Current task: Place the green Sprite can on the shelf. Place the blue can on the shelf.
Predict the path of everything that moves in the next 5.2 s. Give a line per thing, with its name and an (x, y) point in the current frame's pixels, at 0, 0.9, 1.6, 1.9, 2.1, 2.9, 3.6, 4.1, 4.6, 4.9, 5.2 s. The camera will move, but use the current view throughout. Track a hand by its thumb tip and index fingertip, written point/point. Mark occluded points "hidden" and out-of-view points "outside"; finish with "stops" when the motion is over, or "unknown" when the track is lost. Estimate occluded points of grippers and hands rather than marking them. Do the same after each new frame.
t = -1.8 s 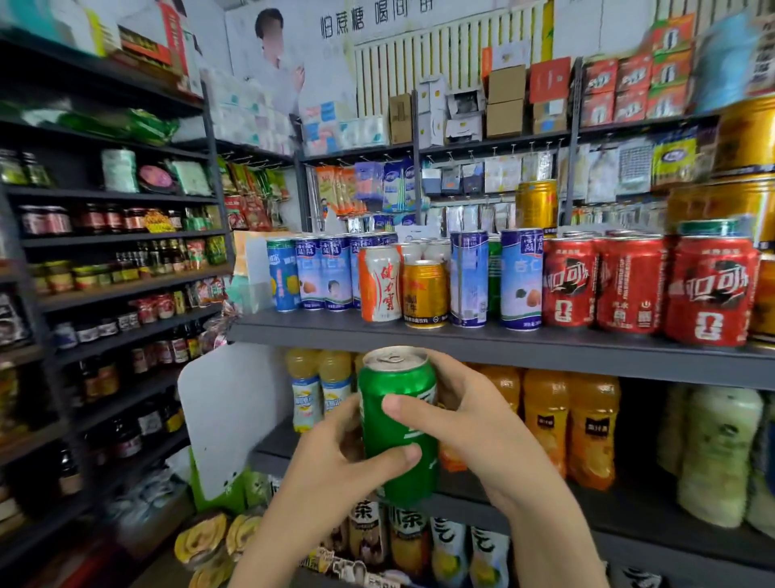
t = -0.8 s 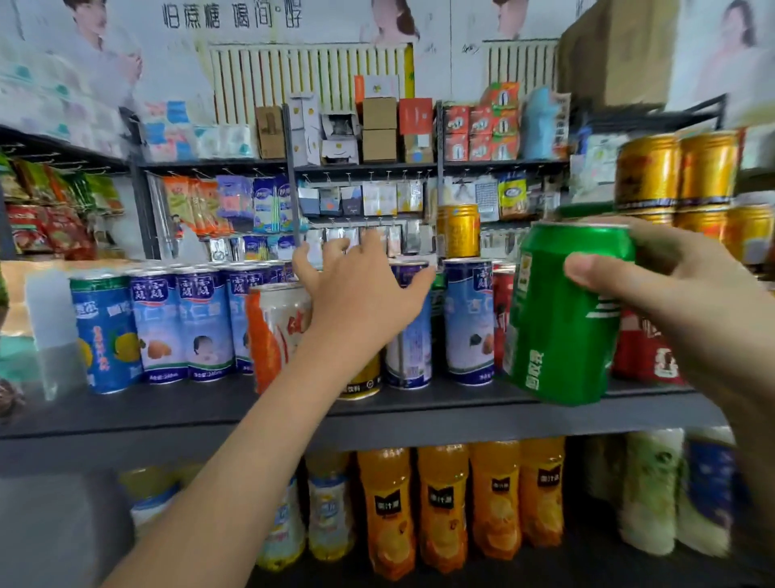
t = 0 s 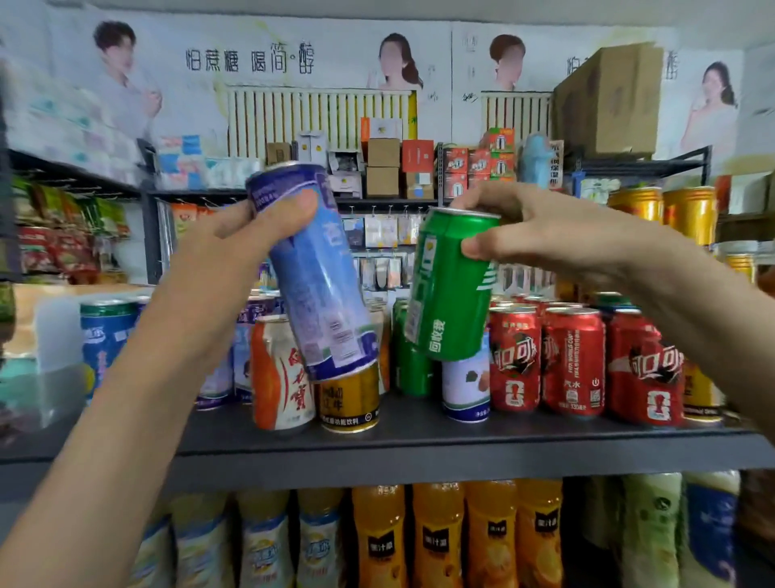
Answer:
green Sprite can: (451, 284) (413, 356) (405, 374) stops
blue almond milk can: (312, 273) (265, 378) (272, 396) (168, 437) (52, 406) (112, 369) (122, 367) stops
blue almond milk can: (466, 378) (466, 378) (466, 378) (466, 378) (466, 378) (466, 378) (465, 365) (463, 328) (177, 353) (148, 345) (162, 370)
left hand: (321, 200)/(324, 219) (299, 328)/(300, 303) (304, 348)/(295, 318) (212, 391)/(210, 352) (91, 365)/(98, 315) (140, 381)/(114, 361) (328, 354)/(314, 302) (331, 362)/(321, 319) (106, 333)/(103, 302) (108, 346)/(116, 295) (123, 355)/(120, 298)
right hand: (462, 254)/(447, 233) (401, 330)/(398, 311) (326, 304)/(300, 262) (154, 365)/(150, 336) (53, 319)/(75, 326) (80, 305)/(127, 323) (436, 294)/(471, 285) (434, 275)/(462, 260) (119, 277)/(197, 282) (99, 288)/(182, 301) (135, 319)/(187, 321)

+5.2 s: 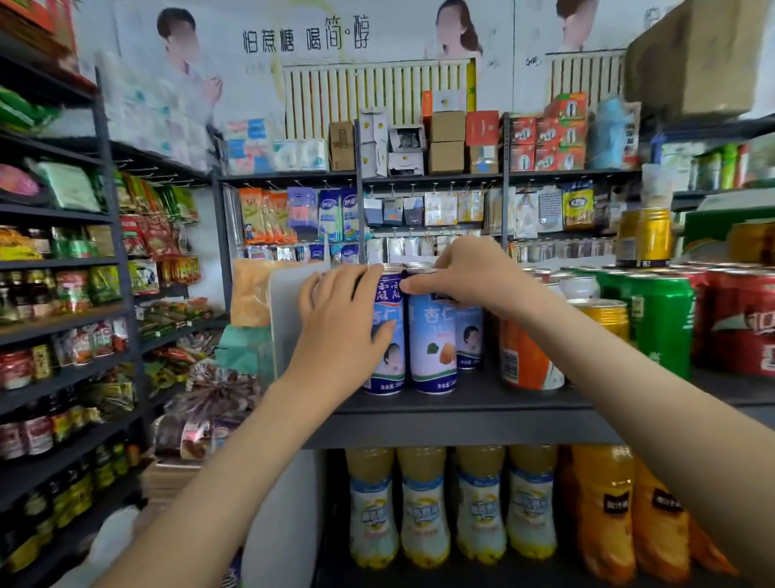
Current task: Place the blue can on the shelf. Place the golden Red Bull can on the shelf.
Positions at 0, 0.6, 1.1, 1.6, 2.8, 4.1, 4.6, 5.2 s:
golden Red Bull can: (603, 321) (603, 321) (606, 344) (701, 343) outside outside stops
left hand: (385, 319)/(376, 264) (490, 339)/(461, 284) (636, 380)/(610, 315) (747, 380)/(675, 306) outside outside outside outside
right hand: (398, 284)/(452, 285) (514, 292)/(518, 254) (601, 348)/(606, 302) (722, 357)/(753, 288) outside outside outside outside

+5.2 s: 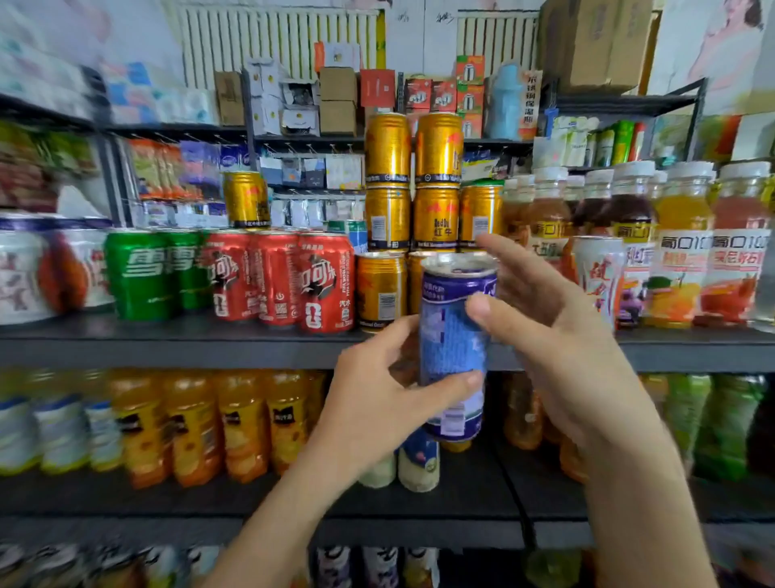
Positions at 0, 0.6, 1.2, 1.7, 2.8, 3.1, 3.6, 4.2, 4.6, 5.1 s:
blue almond milk can: (457, 346) outside outside outside outside stops
left hand: (478, 382)/(460, 319) outside outside outside outside outside (26, 273)/(33, 230) (151, 269)/(115, 218) (158, 189)/(159, 182) (150, 205)/(157, 197)
right hand: (462, 311)/(468, 237) outside outside outside outside outside (66, 268)/(89, 236) (155, 302)/(160, 272) (189, 155)/(234, 125) (213, 192)/(243, 190)

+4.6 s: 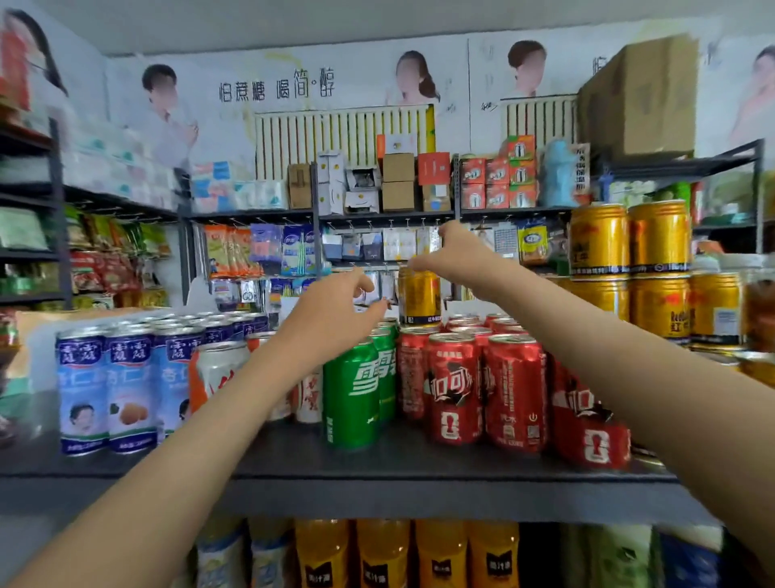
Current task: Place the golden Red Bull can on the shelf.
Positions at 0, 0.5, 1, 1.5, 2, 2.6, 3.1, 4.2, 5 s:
golden Red Bull can: (419, 295) (418, 298) (418, 295) (423, 259) (608, 203) (750, 302) (709, 312) (695, 316) (700, 320)
left hand: (387, 298)/(374, 288) (362, 313)/(356, 300) (379, 325)/(375, 315) (390, 330)/(383, 320) (529, 320)/(517, 293) (696, 375)/(651, 337) (683, 394)/(644, 366) (651, 363)/(613, 317) (599, 371)/(559, 325)
right hand: (409, 259)/(439, 225) (395, 290)/(414, 284) (404, 306)/(414, 291) (410, 281)/(419, 234) (589, 224)/(602, 186) (751, 314)/(729, 286) (698, 311)/(692, 299) (688, 313)/(686, 295) (610, 339)/(546, 313)

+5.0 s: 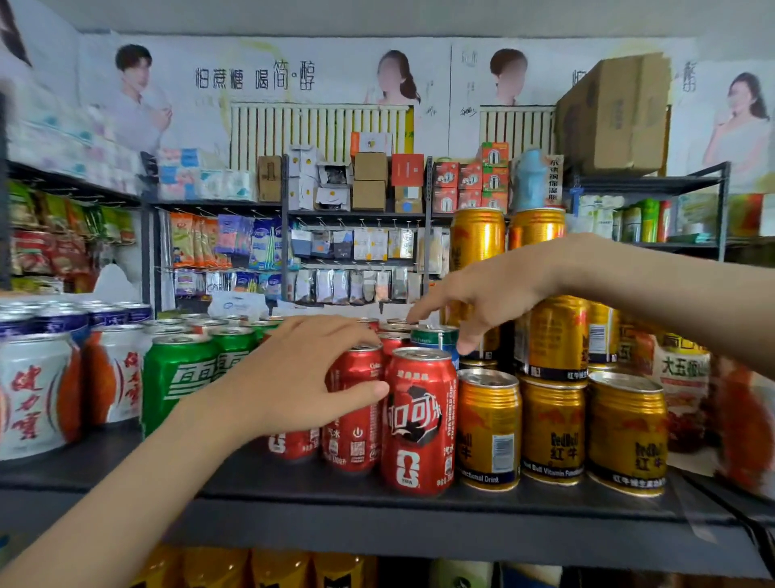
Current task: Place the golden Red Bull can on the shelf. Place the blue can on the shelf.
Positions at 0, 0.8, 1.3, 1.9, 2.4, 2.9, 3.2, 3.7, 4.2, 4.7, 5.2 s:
blue can with green rim: (436, 341) (435, 340) (481, 215) (523, 451) outside hidden outside outside outside stops
left hand: (394, 387)/(398, 333) (428, 374)/(429, 342) (457, 241)/(435, 189) (602, 504)/(545, 434) outside outside outside outside outside outside outside
right hand: (455, 351)/(404, 319) (446, 344)/(409, 319) (515, 203)/(479, 149) (554, 426)/(508, 324) unknown

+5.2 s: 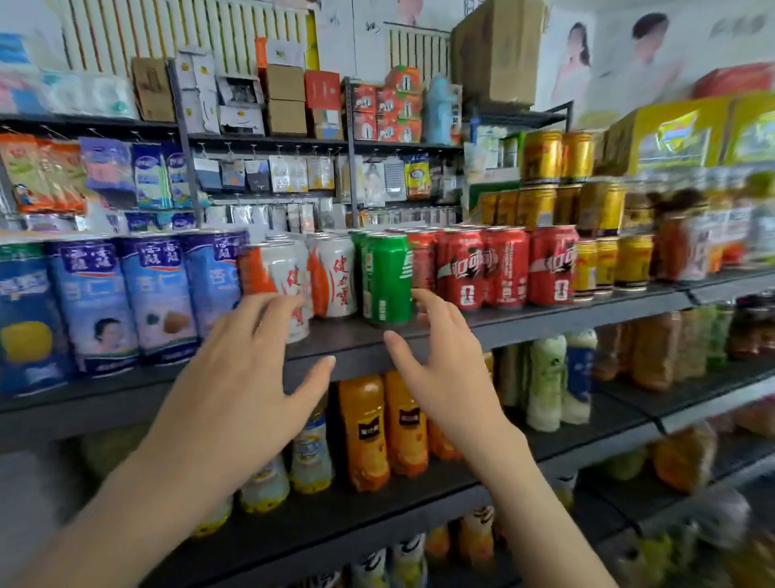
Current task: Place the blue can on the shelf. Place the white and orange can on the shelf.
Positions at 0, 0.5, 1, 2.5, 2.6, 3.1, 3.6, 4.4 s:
white and orange can: (684, 247) (684, 247) (684, 247) (519, 289) (473, 291) (344, 287) (335, 284) (333, 279)
left hand: (333, 361)/(302, 303) (639, 320)/(599, 278) (676, 300)/(647, 272) (457, 342)/(422, 324) (402, 345)/(378, 319) (309, 331)/(283, 293) (310, 332)/(280, 282) (494, 311)/(471, 280)
right hand: (385, 327)/(408, 279) (672, 323)/(678, 278) (701, 271)/(728, 248) (508, 318)/(526, 282) (461, 323)/(476, 285) (321, 317)/(355, 284) (326, 307)/(359, 257) (494, 302)/(492, 264)

